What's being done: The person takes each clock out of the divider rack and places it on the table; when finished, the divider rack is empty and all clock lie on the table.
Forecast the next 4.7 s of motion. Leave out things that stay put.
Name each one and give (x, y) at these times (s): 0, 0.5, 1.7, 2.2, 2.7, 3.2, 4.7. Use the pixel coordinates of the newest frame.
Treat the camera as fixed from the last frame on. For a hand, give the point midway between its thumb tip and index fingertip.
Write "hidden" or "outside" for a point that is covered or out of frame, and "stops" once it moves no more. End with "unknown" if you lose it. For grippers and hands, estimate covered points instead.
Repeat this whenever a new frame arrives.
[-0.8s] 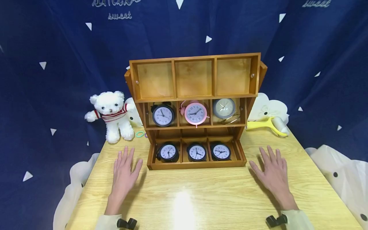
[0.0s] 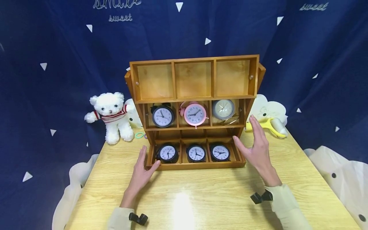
gray round alarm clock with gold stand: (224, 110) (224, 110) (225, 111) (225, 111) (232, 114) (245, 121) (258, 138)
right hand: (243, 128) (227, 113) (226, 110) (228, 111) (236, 114) (249, 122) (259, 139)

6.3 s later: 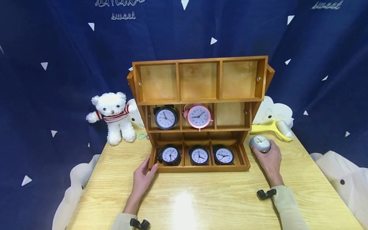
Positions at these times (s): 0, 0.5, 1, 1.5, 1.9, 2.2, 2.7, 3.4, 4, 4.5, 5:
pink twin-bell alarm clock: (198, 117) (198, 117) (198, 117) (198, 117) (198, 117) (198, 117) (197, 117) (199, 116) (204, 120) (214, 125) (231, 130)
right hand: (261, 144) (266, 139) (271, 131) (254, 133) (225, 130) (210, 125) (201, 120) (200, 119) (206, 122) (216, 128) (233, 132)

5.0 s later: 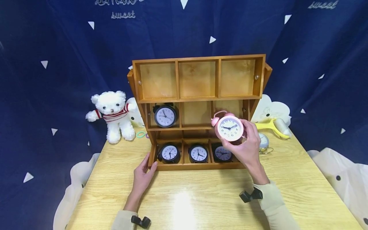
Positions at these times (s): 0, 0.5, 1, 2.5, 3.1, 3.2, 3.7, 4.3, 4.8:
pink twin-bell alarm clock: (229, 128) (248, 132) (270, 135) (287, 145) stops
right hand: (232, 130) (251, 134) (273, 137) (289, 146) (288, 148) (288, 148) (288, 148) (294, 145) (272, 138)

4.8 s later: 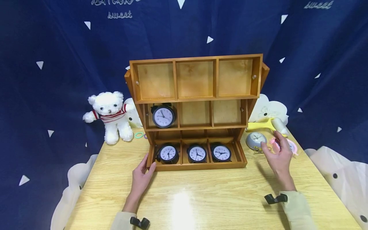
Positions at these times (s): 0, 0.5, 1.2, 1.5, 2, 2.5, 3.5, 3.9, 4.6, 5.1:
right hand: (270, 137) (243, 131) (211, 126) (191, 126) (169, 123) (166, 119) (162, 118) (163, 117) (165, 118) (164, 120)

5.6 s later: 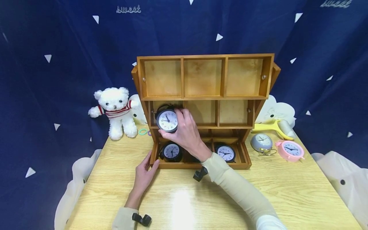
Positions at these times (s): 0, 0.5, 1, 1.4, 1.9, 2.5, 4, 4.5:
black twin-bell alarm clock: (168, 119) (167, 121) (168, 122) (175, 124) (187, 129) (207, 132) (272, 156) (294, 168)
right hand: (169, 121) (169, 122) (170, 124) (177, 126) (187, 130) (207, 133) (273, 156) (295, 169)

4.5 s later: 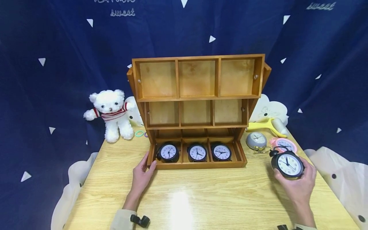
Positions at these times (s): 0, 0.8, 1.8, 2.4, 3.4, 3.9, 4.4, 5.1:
black twin-bell alarm clock: (287, 164) (301, 174) stops
left hand: (154, 157) (154, 156) (154, 156) (154, 156) (154, 156) (154, 156) (154, 155) (164, 149)
right hand: (289, 165) (303, 175) (298, 162) (271, 155) (240, 154) stops

